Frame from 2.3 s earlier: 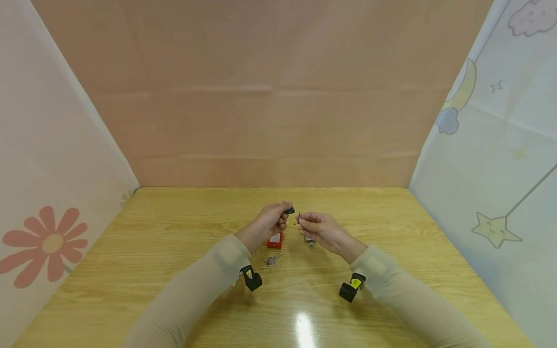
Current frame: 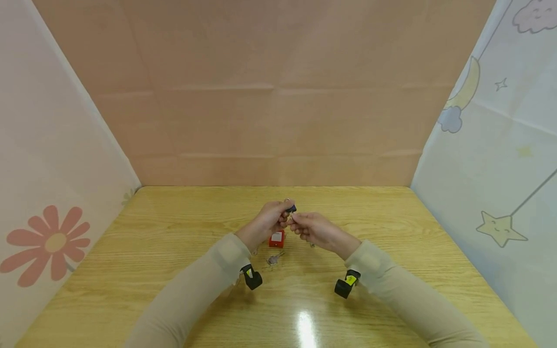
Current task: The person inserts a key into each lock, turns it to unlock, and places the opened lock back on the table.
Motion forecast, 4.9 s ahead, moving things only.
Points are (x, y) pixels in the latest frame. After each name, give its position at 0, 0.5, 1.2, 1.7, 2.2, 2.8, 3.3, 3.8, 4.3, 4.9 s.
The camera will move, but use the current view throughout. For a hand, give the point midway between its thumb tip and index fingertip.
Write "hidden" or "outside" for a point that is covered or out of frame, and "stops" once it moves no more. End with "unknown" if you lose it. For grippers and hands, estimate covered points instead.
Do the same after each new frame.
left hand: (295, 207) (295, 210) (295, 207) (298, 208) (299, 209) (297, 208) (299, 212) (301, 213) stops
right hand: (294, 222) (294, 221) (299, 219) (300, 218) (301, 219) (302, 200) (293, 200) (297, 197) (299, 197) (297, 202)

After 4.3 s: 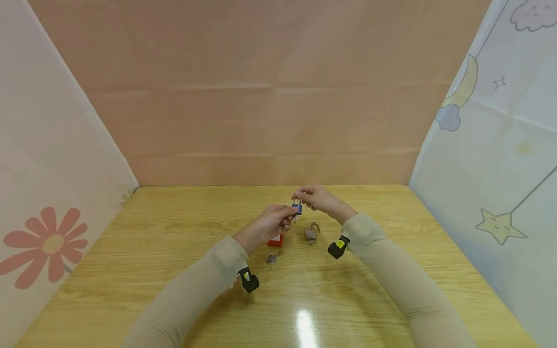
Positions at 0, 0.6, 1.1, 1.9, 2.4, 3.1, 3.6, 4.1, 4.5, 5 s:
small blue padlock: (297, 209) (299, 211) (299, 213) (297, 212) (296, 212) (300, 213) (299, 229) stops
small silver key: (295, 217) (297, 220) (298, 221) (296, 221) (295, 221) (299, 222) (296, 236) stops
left hand: (301, 212) (303, 214) (303, 215) (302, 215) (301, 214) (307, 217) (304, 236) stops
right hand: (298, 196) (296, 201) (294, 200) (306, 192) (335, 204) (336, 214) stops

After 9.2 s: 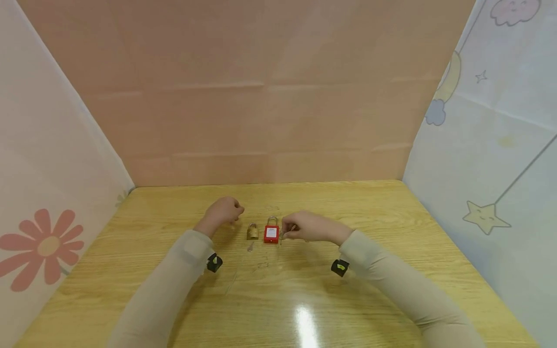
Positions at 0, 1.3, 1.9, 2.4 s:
larger silver keys on a ring: (283, 237) (291, 232) (292, 223) hidden
right hand: (287, 241) (295, 238) (295, 227) unknown

